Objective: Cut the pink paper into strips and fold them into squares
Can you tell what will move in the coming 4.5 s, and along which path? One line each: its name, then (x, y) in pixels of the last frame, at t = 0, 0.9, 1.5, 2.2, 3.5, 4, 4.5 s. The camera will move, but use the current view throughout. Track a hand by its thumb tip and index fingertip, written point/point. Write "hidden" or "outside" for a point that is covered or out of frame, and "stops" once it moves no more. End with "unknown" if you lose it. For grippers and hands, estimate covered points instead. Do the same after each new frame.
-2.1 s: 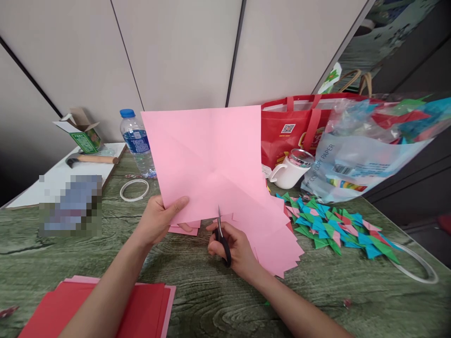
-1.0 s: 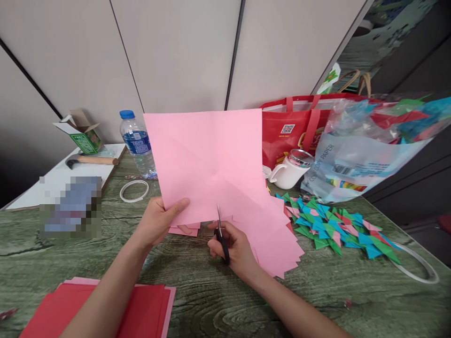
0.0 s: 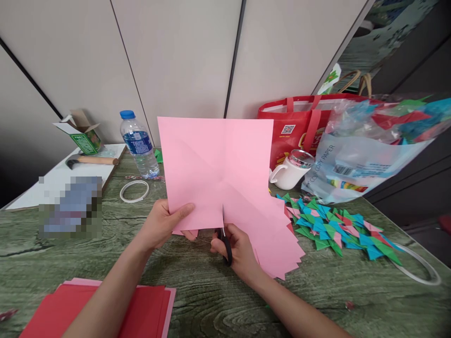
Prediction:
pink paper sheet: (216, 173) (214, 174) (205, 169) (213, 174) (220, 181) stops
left hand: (196, 208)/(199, 219) (192, 205)/(195, 210) (189, 202)/(190, 206) (194, 206)/(196, 208) (201, 213)/(204, 216) (200, 213)/(202, 211) (194, 211)/(197, 204)
right hand: (210, 239)/(217, 240) (209, 239)/(215, 234) (212, 243)/(213, 217) (212, 241)/(216, 209) (214, 236)/(218, 233) stops

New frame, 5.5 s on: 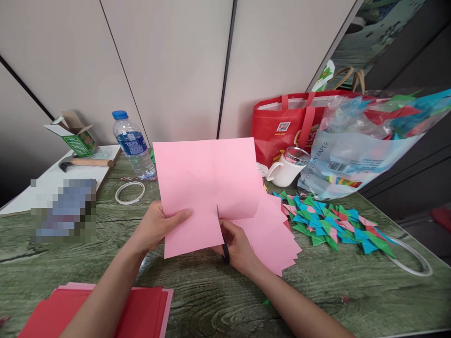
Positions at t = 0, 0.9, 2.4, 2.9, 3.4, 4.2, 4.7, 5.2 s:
black-handled scissors: (225, 246) (225, 244) (228, 246) (229, 244) (230, 234) (231, 236) stops
pink paper sheet: (206, 192) (206, 193) (205, 201) (207, 200) (212, 201) (209, 203) stops
left hand: (190, 212)/(192, 206) (190, 213)/(191, 207) (197, 215)/(195, 210) (198, 216)/(196, 210) (201, 219)/(201, 216) (201, 220)/(202, 216) (201, 221)/(203, 216) (196, 213)/(198, 213)
right hand: (206, 249)/(209, 232) (208, 247)/(211, 239) (209, 241)/(212, 230) (211, 239)/(211, 231) (213, 234)/(217, 221) (214, 234)/(217, 225) stops

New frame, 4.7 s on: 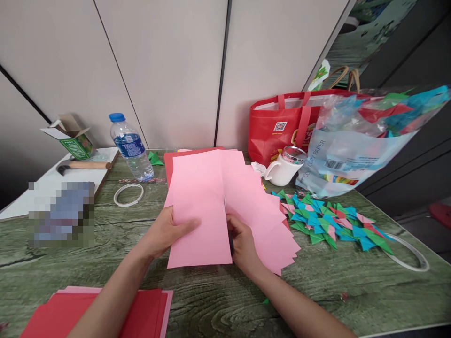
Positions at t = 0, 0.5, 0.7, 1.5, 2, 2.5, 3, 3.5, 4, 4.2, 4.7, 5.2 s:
pink paper sheet: (207, 204) (207, 204) (200, 212) (205, 215) (204, 215) (204, 216) (204, 216) stops
left hand: (200, 222)/(201, 217) (195, 214)/(197, 214) (190, 205)/(191, 209) (194, 213)/(194, 219) (194, 213)/(194, 219) (194, 213)/(194, 219) (193, 214)/(193, 219) (194, 215)/(192, 221) (195, 217)/(194, 222) stops
right hand: (214, 233)/(215, 227) (214, 235)/(213, 228) (208, 240)/(208, 230) (209, 240)/(211, 228) (210, 239)/(213, 231) (210, 238)/(211, 230) (211, 238)/(212, 231) (213, 235)/(216, 223) (212, 236)/(213, 224) (212, 236)/(213, 224) stops

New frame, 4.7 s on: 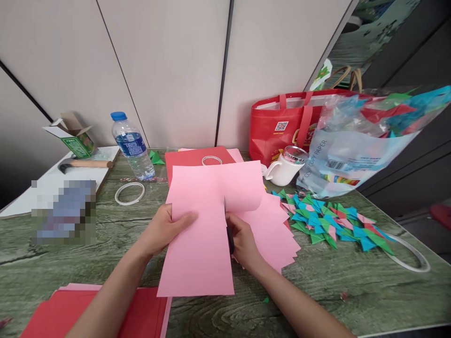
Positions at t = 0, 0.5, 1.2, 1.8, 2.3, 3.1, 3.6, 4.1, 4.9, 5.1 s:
pink paper sheet: (206, 218) (206, 218) (207, 226) (206, 227) (206, 227) (209, 226) (200, 244) stops
left hand: (198, 214)/(197, 221) (198, 215)/(197, 221) (202, 220)/(201, 226) (202, 220)/(200, 226) (202, 221)/(200, 227) (205, 225)/(203, 228) (198, 212)/(196, 220) (199, 216)/(196, 225) stops
right hand: (213, 234)/(215, 226) (215, 232)/(216, 229) (217, 228)/(220, 220) (219, 229)/(221, 222) (219, 228)/(221, 224) (222, 227)/(223, 215) (216, 236)/(216, 226) stops

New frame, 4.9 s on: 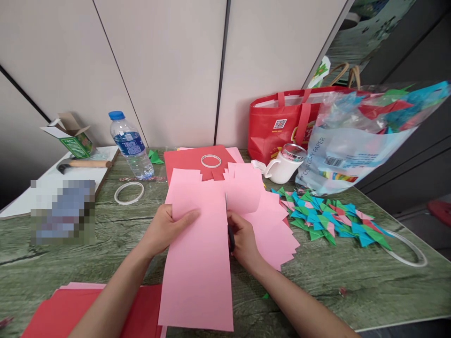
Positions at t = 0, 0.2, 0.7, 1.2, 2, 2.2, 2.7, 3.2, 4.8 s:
black-handled scissors: (230, 231) (230, 231) (232, 228) (232, 228) (233, 227) (234, 225) (234, 224) (224, 234) (211, 211)
pink paper sheet: (202, 242) (202, 242) (201, 248) (201, 248) (201, 248) (200, 252) (199, 253) (192, 229) (260, 217)
left hand: (198, 215)/(195, 224) (199, 215)/(196, 224) (202, 218)/(197, 227) (202, 218)/(197, 228) (202, 218)/(196, 229) (203, 221)/(196, 231) (203, 222)/(196, 232) (187, 200)/(185, 207) (164, 201)/(159, 190)
right hand: (217, 231)/(218, 226) (217, 230)/(217, 225) (217, 227)/(219, 218) (220, 228)/(220, 221) (224, 228)/(222, 223) (223, 227)/(222, 218) (224, 227)/(223, 219) (212, 238)/(216, 222) (214, 219)/(207, 209)

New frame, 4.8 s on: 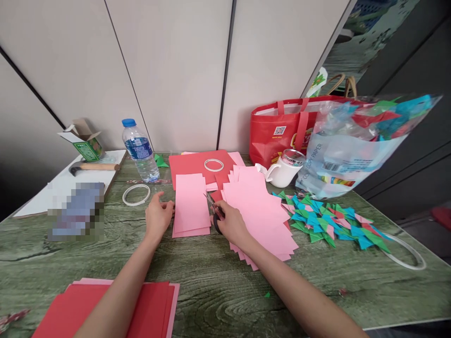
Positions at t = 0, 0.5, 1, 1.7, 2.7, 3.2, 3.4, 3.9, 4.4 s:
black-handled scissors: (214, 212) (208, 212) (207, 212) (232, 198) (258, 198) (254, 200) (256, 200) (228, 223) (220, 233)
creased pink paper sheet: (191, 201) (189, 198) (191, 199) (194, 179) (207, 184) (202, 179) (202, 178) (170, 153) (192, 161)
left hand: (170, 202)/(165, 191) (174, 198)/(168, 188) (181, 197)/(169, 187) (178, 197)/(182, 187) (182, 200)/(186, 201) (188, 205)/(193, 211) (189, 204)/(190, 217) (172, 194)/(173, 200) (185, 200)/(185, 213)
right hand: (218, 219)/(211, 210) (214, 221)/(206, 209) (208, 221)/(203, 211) (225, 193)/(221, 194) (243, 196)/(250, 188) (240, 202)/(244, 195) (241, 201)/(246, 193) (216, 235)/(216, 226) (208, 241)/(209, 233)

